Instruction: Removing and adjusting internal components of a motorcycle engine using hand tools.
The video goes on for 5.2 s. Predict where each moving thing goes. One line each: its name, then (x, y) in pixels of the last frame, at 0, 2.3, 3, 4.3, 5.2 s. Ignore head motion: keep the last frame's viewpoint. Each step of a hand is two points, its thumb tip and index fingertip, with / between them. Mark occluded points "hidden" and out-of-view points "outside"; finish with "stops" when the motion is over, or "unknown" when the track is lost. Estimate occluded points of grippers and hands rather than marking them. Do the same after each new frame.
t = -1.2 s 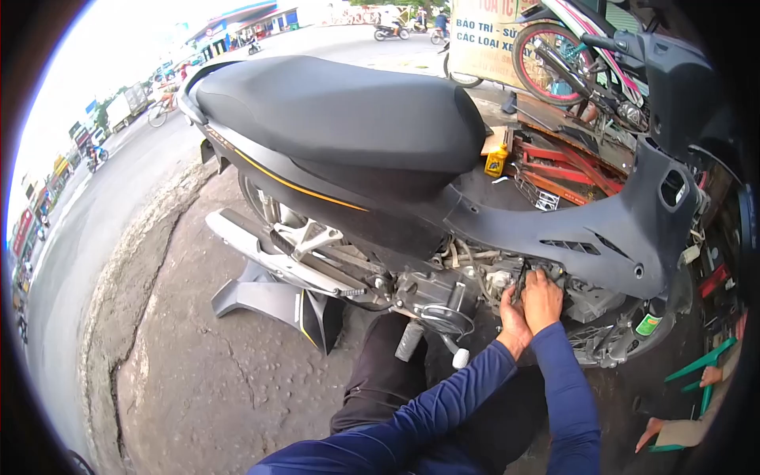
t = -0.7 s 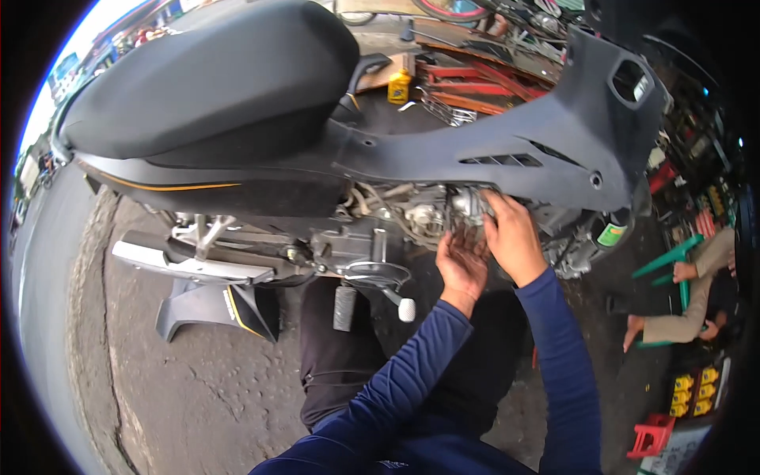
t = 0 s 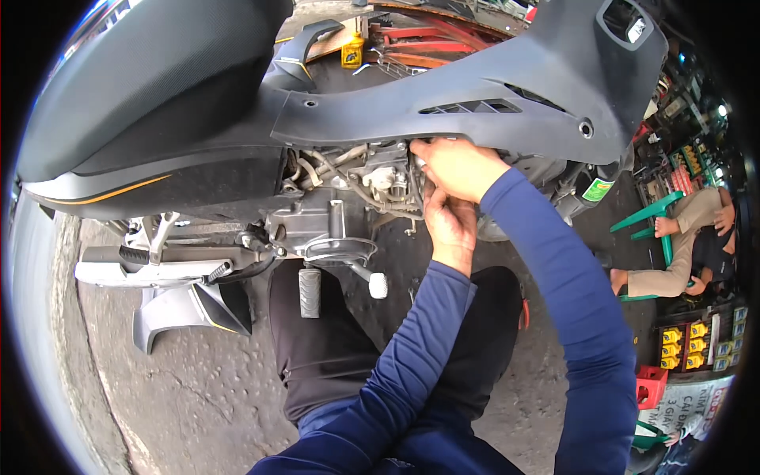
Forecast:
dark-handled screwdriver: hidden (455, 311) (451, 301) (482, 214) (487, 210)
left hand: (446, 186)/(437, 165) (398, 359)/(398, 356) (410, 319)/(410, 316) (467, 183)/(464, 184) (478, 203)/(472, 185)
right hand: (428, 169)/(421, 150) (452, 322)/(463, 317) (448, 308)/(454, 308) (482, 224)/(492, 211) (490, 227)/(500, 211)

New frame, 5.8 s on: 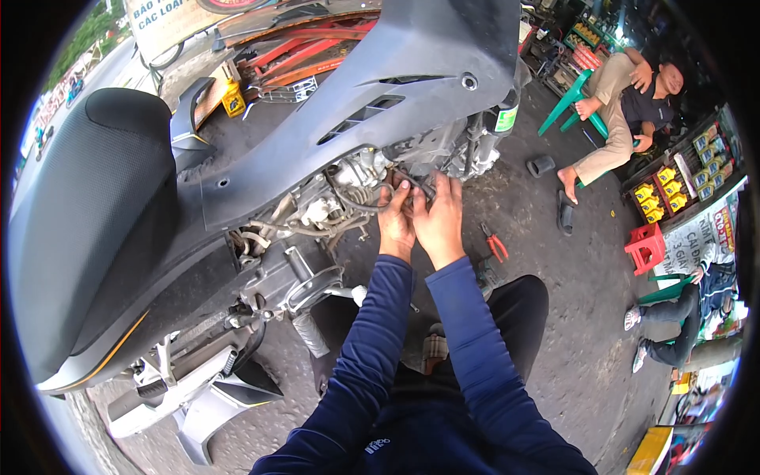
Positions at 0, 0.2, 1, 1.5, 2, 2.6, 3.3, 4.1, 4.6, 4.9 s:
dark-handled screwdriver: (419, 186) (416, 183) (412, 186) (403, 183) hidden hidden hidden (410, 182) (417, 188) (414, 191)
left hand: (406, 184)/(395, 169) (406, 185)/(393, 169) (403, 184)/(390, 171) (397, 183)/(388, 168) (402, 192)/(400, 186) (376, 289)/(367, 285) (354, 300)/(347, 298) (355, 325)/(346, 328) stops
right hand: (424, 187)/(430, 175) (428, 182)/(431, 176) (422, 189)/(431, 183) (423, 185)/(431, 179) (421, 195)/(426, 190) (347, 198)/(351, 178) (331, 176)/(334, 171) (419, 187)/(427, 181) stops

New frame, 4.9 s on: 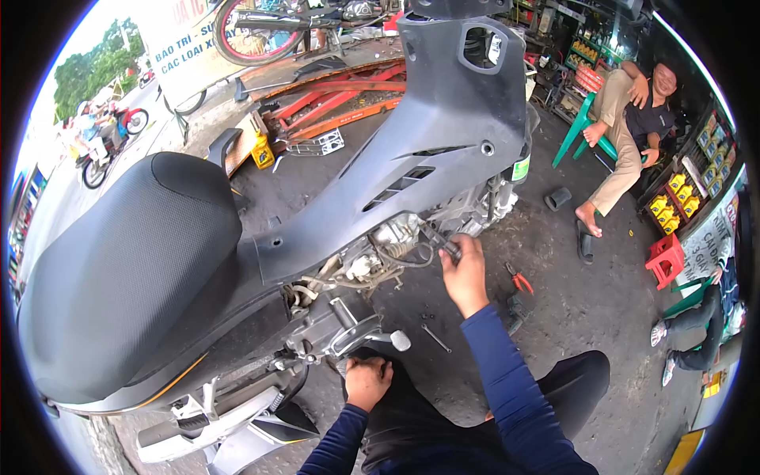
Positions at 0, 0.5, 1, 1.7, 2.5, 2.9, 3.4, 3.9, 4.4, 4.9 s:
dark-handled screwdriver: (443, 242) (427, 236) (431, 239) (430, 239) (429, 232) (431, 237) (464, 302) (473, 291) stops
silver combination wrench: (437, 338) (437, 338) (437, 338) (437, 338) (437, 338) (437, 338) (434, 337) (451, 326) (420, 250) (413, 229)
left hand: (390, 365)/(381, 370) (383, 364)/(374, 368) (384, 364)/(374, 368) (383, 366)/(374, 368) (386, 367)/(378, 371) (382, 369)/(374, 372) (443, 351)/(444, 345) (446, 326)/(433, 316) (402, 261)/(383, 244) (407, 257)/(389, 241)
right hand: (452, 240)/(457, 234) (440, 243)/(443, 243) (433, 244)/(441, 239) (438, 247)/(446, 240) (438, 240)/(438, 246) (444, 258)/(442, 262) (467, 314)/(472, 312) (459, 322)/(458, 340) (436, 251)/(435, 246) (424, 222)/(420, 216)

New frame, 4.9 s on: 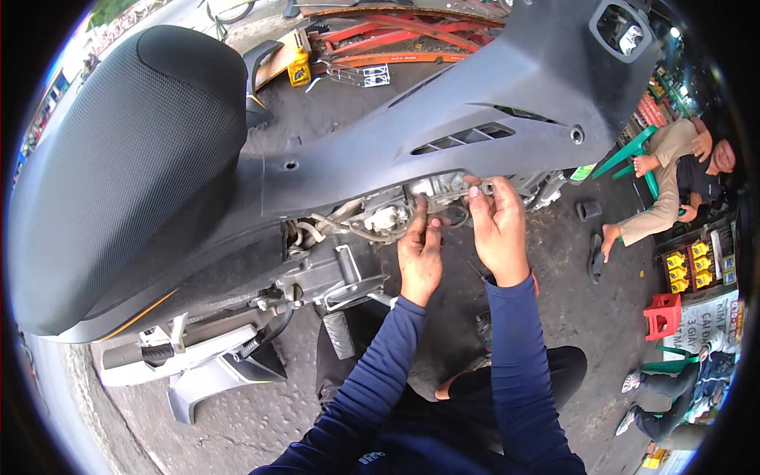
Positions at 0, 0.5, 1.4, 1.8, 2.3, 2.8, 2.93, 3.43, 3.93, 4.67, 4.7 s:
silver combination wrench: (454, 192) (437, 229) (446, 232) (455, 211) (453, 222) (447, 246) (477, 256) (634, 299) (644, 245) (566, 62) (560, 54)
left hand: (437, 221)/(421, 196) (436, 224)/(416, 200) (431, 224)/(415, 202) (431, 209)/(421, 198) (429, 224)/(418, 200) (395, 224)/(385, 204) (385, 257)/(384, 228) (552, 313)/(539, 305) (641, 216)/(630, 212) (536, 78)/(540, 86) (530, 78)/(535, 85)
right hand: (475, 190)/(471, 181) (452, 252)/(453, 246) (466, 255)/(470, 255) (471, 235)/(472, 224) (476, 232)/(480, 232) (455, 271)/(456, 261) (482, 270)/(485, 262) (636, 287)/(632, 296) (646, 261)/(642, 263) (569, 58)/(569, 59) (560, 47)/(560, 47)

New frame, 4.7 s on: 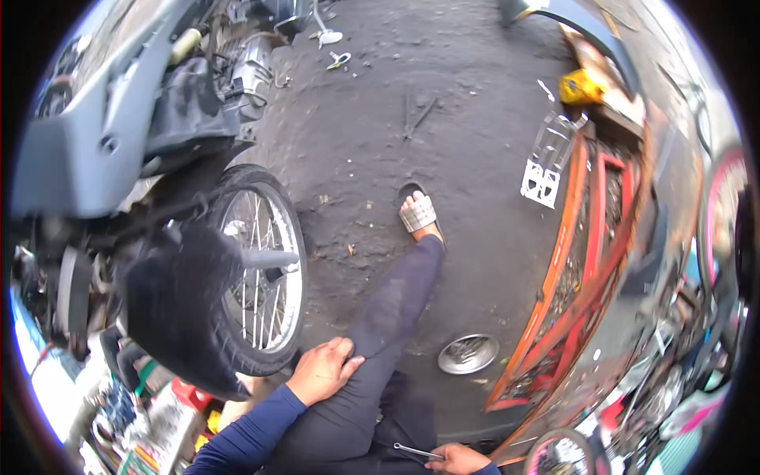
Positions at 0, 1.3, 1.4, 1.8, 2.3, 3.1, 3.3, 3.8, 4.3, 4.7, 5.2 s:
silver combination wrench: (419, 452) (220, 87) (214, 62) (215, 60) (216, 58) (263, 19) (237, 15) (219, 49) (212, 55) (217, 53) (215, 58)
left hand: (362, 367)/(345, 363) (283, 82)/(258, 67) (286, 81)/(265, 74) (285, 132)/(282, 130) (187, 206)/(187, 188) (264, 73)/(232, 57) (243, 76)/(207, 64) (252, 70)/(232, 71) (244, 85)/(223, 72) (244, 71)/(214, 91) (234, 78)/(208, 90)
right hand: (422, 461)/(426, 461) (237, 57)/(229, 53) (236, 62)/(227, 60) (210, 45)/(207, 42) (237, 56)/(226, 54) (282, 10)/(279, 10) (262, 2)/(250, 1) (228, 47)/(231, 42) (218, 53)/(220, 50) (229, 51)/(229, 49) (229, 56)/(225, 55)

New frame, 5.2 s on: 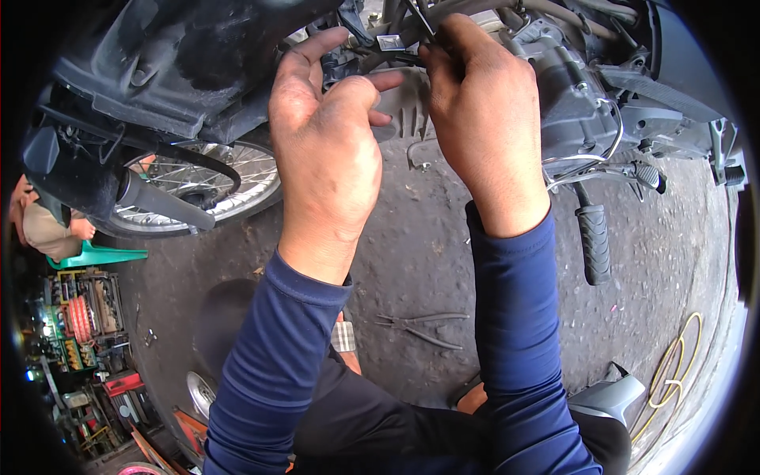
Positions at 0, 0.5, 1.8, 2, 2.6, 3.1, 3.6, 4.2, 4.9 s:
silver combination wrench: (424, 25) hidden (418, 24) (418, 17) outside (413, 24) (412, 18) (413, 21) (414, 25)
left hand: (365, 79)/(346, 35) (358, 63)/(359, 38) (367, 102)/(359, 78) (369, 93)/(367, 65) (380, 96)/(392, 27) (401, 67)/(409, 7) (385, 67)/(391, 10) (370, 52)/(385, 4) (378, 55)/(397, 9)
right hand: (434, 51)/(438, 42) outside/(479, 8) (431, 55)/(438, 63) (457, 15)/(471, 26) (449, 15)/(447, 1) (419, 55)/(428, 51) (424, 64)/(433, 56) (426, 64)/(429, 60) (419, 54)/(428, 46)

